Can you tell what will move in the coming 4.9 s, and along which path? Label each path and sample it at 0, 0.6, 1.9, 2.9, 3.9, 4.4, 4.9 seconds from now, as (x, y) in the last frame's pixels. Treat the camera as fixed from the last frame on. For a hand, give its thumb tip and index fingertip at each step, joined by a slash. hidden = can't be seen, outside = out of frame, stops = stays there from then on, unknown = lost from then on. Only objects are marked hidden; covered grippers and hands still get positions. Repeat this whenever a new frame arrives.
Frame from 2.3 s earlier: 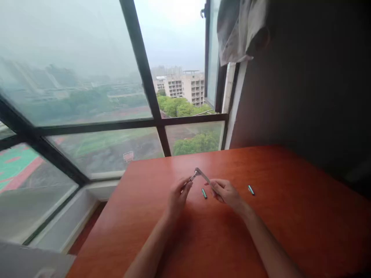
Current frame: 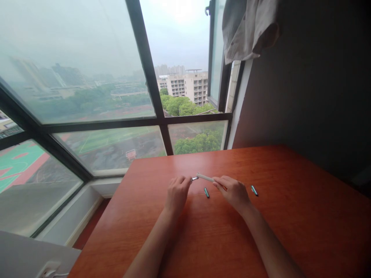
left hand: (191, 183)/(192, 181) (193, 184)/(194, 182) (194, 182)/(197, 178) (192, 180)/(194, 176) (191, 178)/(196, 179) (194, 181)/(199, 184) (191, 179)/(195, 182)
right hand: (216, 183)/(212, 180) (217, 181)/(214, 179) (214, 180)/(207, 183) (211, 182)/(205, 185) (212, 181)/(210, 180) stops

